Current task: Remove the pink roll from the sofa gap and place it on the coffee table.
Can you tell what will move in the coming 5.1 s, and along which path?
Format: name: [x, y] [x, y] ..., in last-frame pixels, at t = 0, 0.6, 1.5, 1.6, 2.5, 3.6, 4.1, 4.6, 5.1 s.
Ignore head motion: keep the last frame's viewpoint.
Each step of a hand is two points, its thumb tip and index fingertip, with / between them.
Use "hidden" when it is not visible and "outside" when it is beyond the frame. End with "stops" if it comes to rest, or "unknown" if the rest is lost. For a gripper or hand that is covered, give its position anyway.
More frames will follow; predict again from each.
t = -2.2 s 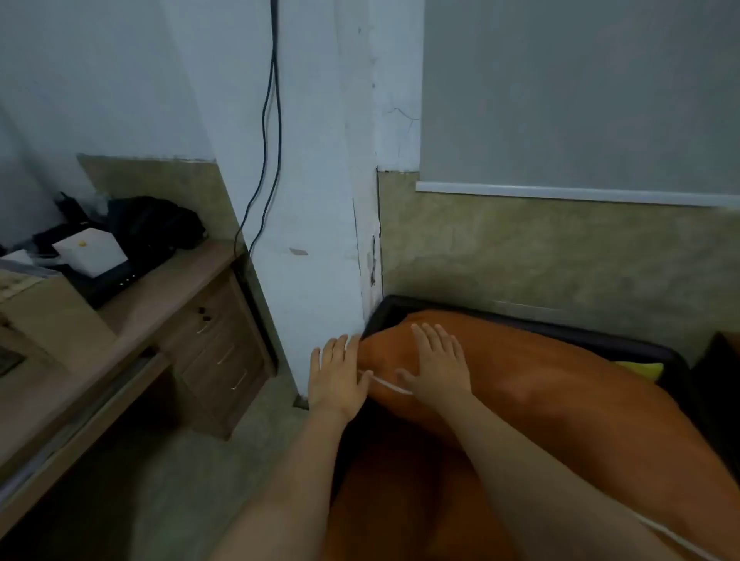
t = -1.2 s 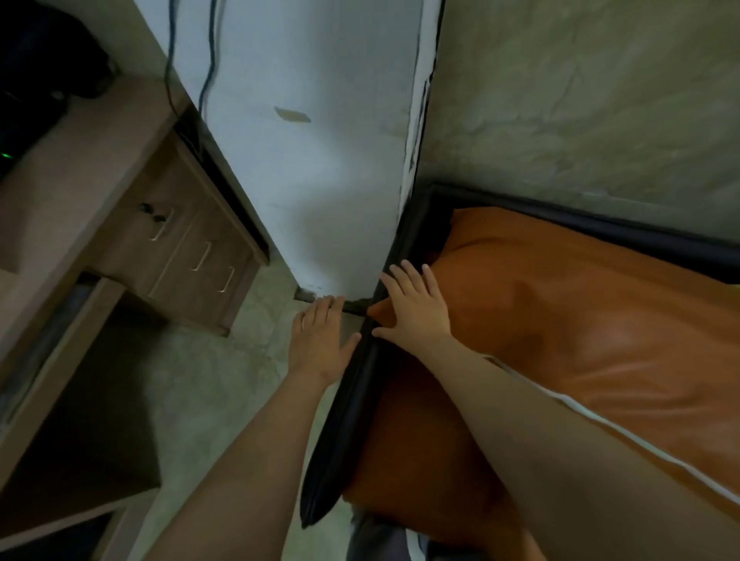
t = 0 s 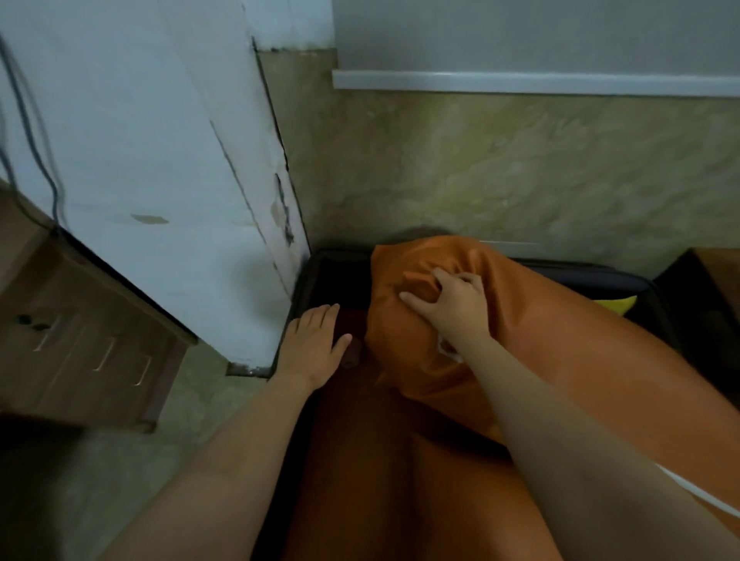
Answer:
orange cushion with white zipper: [555, 359] [548, 354] [528, 359] [528, 354] [513, 345] [505, 379] stops
pink roll: [351, 352] [351, 352] [351, 345] [351, 344] [308, 343] [286, 338] [607, 405] [701, 392] [673, 314]
left hand: [349, 331]/[335, 299] [349, 319]/[333, 296] [359, 358]/[339, 325] [362, 358]/[341, 328] [323, 349]/[298, 334] [309, 349]/[279, 313] [609, 427]/[572, 364] [693, 410]/[660, 351] [676, 331]/[637, 291]
right hand: [404, 289]/[430, 267] [418, 277]/[441, 261] [404, 302]/[424, 293] [406, 302]/[425, 293] [389, 296]/[405, 297] [356, 383]/[365, 317] [682, 467]/outside outside outside

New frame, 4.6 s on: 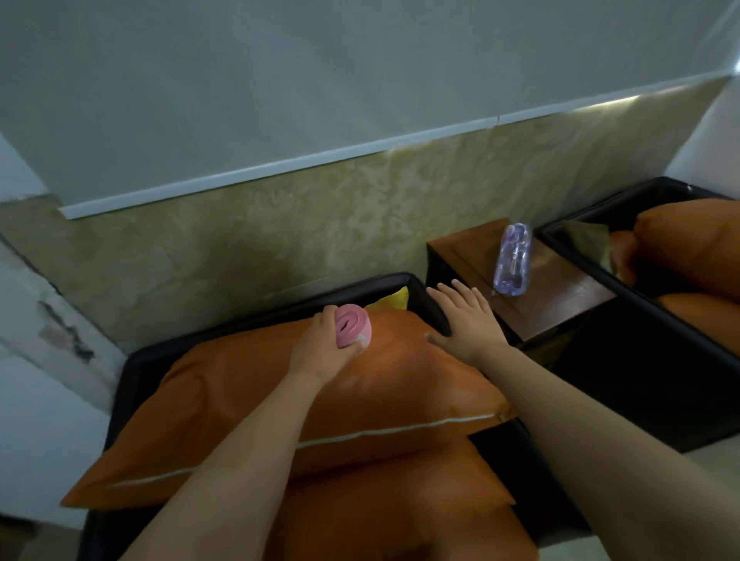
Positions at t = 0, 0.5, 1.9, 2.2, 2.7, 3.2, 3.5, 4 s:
pink roll: [351, 327] [358, 292] [366, 292] [370, 277] [429, 257] [558, 237] [617, 213] [536, 220]
yellow packaging bag: [392, 301] [392, 301] [391, 293] [408, 263] [505, 268] [646, 258] [694, 227] [622, 197]
left hand: [364, 341]/[341, 314] [371, 299]/[347, 283] [377, 291]/[354, 288] [382, 278]/[357, 274] [447, 262]/[411, 249] [576, 245]/[532, 231] [627, 222]/[591, 207] [543, 225]/[516, 221]
right hand: [423, 327]/[430, 280] [415, 289]/[418, 262] [401, 281]/[397, 284] [415, 243]/[412, 244] [510, 221]/[506, 219] [649, 218]/[645, 222] [683, 184]/[673, 187] [620, 156]/[610, 158]

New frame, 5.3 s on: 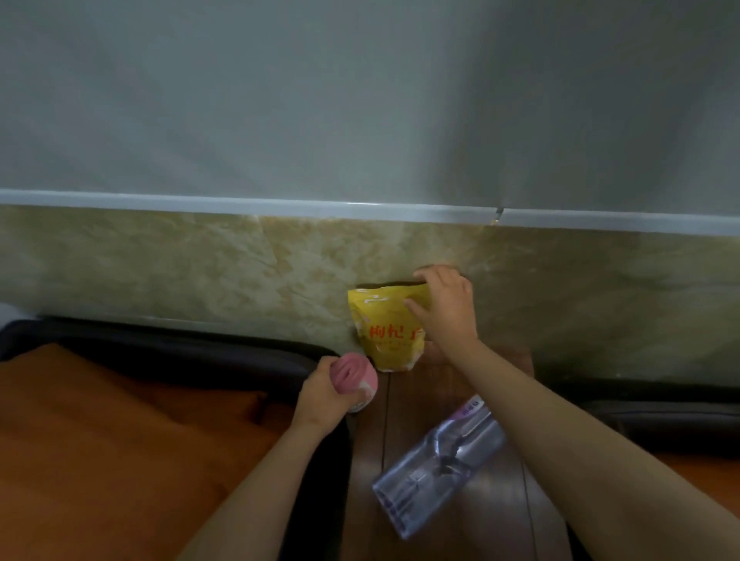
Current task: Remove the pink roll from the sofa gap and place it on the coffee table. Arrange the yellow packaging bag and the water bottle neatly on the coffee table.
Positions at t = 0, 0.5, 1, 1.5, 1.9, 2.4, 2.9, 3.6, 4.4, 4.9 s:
pink roll: [354, 379] [371, 359] [383, 353] [381, 358] [415, 364] [513, 349] [518, 349] [511, 360] stops
clear water bottle: [442, 465] [442, 465] [442, 465] [442, 465] [442, 465] [442, 465] [442, 465] [442, 465] [457, 450] [451, 404]
left hand: [370, 398]/[345, 368] [381, 377]/[362, 350] [390, 364]/[375, 341] [388, 369]/[374, 346] [431, 381]/[408, 350] [522, 369]/[508, 333] [515, 371]/[508, 341] [505, 380]/[482, 351] [462, 505]/[426, 446] [462, 464]/[426, 417]
right hand: [408, 304]/[415, 280] [401, 350]/[438, 323] [403, 345]/[423, 331] [410, 345]/[429, 327] [439, 365]/[463, 339] [537, 359]/[540, 344] [518, 369]/[534, 346] [530, 386]/[553, 362] [441, 458]/[449, 462] [438, 434]/[474, 405]

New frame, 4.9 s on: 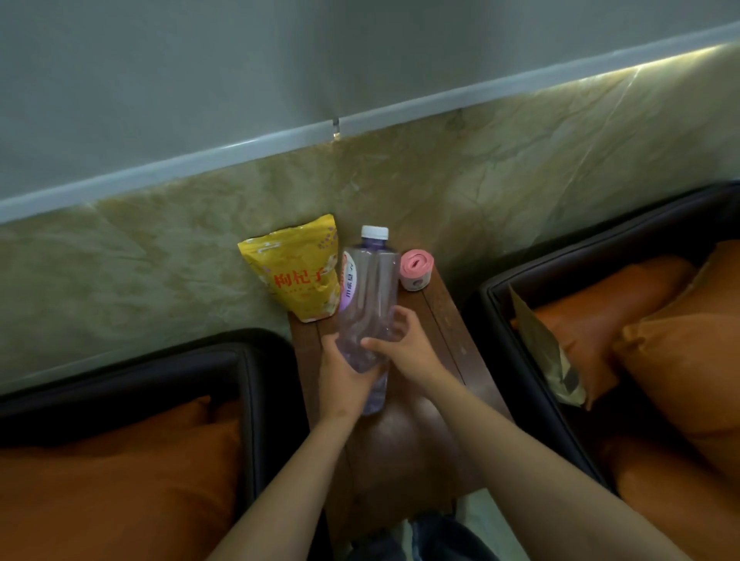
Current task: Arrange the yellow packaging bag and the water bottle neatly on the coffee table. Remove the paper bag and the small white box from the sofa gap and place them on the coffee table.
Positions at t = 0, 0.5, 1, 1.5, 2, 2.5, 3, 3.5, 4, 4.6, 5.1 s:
clear water bottle: [368, 318] [370, 325] [382, 341] [377, 337] [374, 276] [368, 252] stops
brown paper bag: [549, 353] [549, 353] [549, 353] [549, 353] [549, 353] [549, 353] [549, 353] [549, 353] [549, 353] [548, 361] [522, 356]
left hand: [390, 361]/[349, 337] [378, 370]/[353, 355] [384, 388]/[362, 376] [380, 379]/[359, 325] [387, 294]/[357, 256] [376, 264]/[341, 237] [383, 292]/[354, 262] [394, 332]/[373, 288] [557, 359]/[536, 305] [657, 384]/[626, 331] [544, 319]/[561, 295]
right hand: [362, 347]/[388, 312] [377, 369]/[386, 315] [396, 389]/[396, 339] [376, 373]/[398, 325] [376, 300]/[389, 259] [378, 273]/[384, 235] [387, 292]/[408, 258] [422, 352]/[438, 298] [603, 406]/[647, 339] outside [662, 340]/[694, 285]

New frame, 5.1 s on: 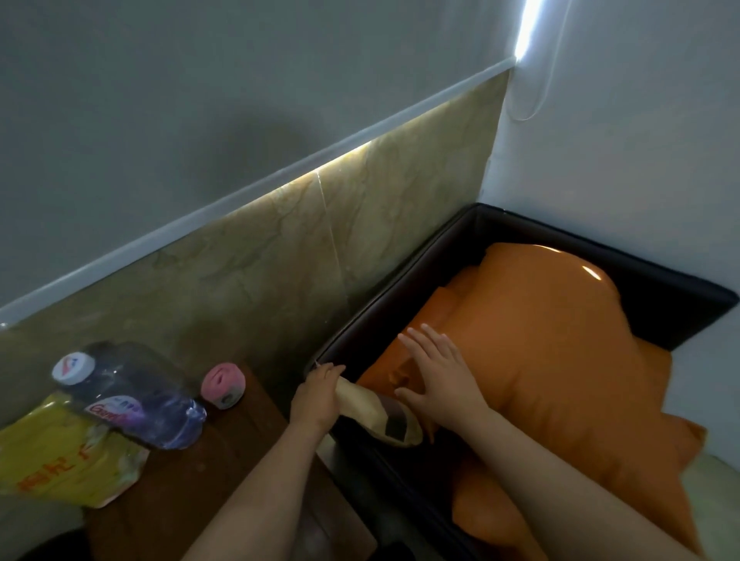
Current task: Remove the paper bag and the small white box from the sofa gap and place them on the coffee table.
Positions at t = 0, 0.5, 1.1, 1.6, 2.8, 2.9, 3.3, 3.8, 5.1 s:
brown paper bag: [372, 412] [373, 414] [364, 345] [480, 347] outside outside outside [679, 399] [598, 363]
left hand: [332, 391]/[343, 360] [343, 393]/[338, 387] [364, 334]/[369, 336] [580, 360]/[568, 363] outside outside outside outside [648, 327]/[640, 325]
right hand: [394, 383]/[399, 327] [390, 380]/[396, 336] [458, 394]/[469, 339] outside outside outside outside outside [628, 325]/[620, 303]

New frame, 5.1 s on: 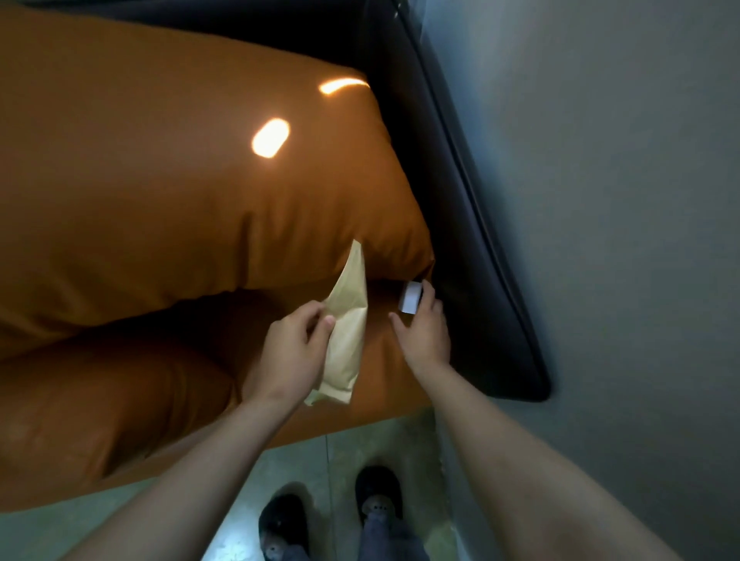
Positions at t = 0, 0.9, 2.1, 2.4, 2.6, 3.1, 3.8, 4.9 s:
brown paper bag: [341, 330] [287, 340] hidden hidden hidden hidden hidden outside
small white box: [410, 298] [390, 309] hidden hidden hidden hidden outside outside
left hand: [331, 313]/[338, 305] [275, 322]/[278, 343] unknown
right hand: [393, 311]/[426, 279] [385, 321]/[398, 286] unknown

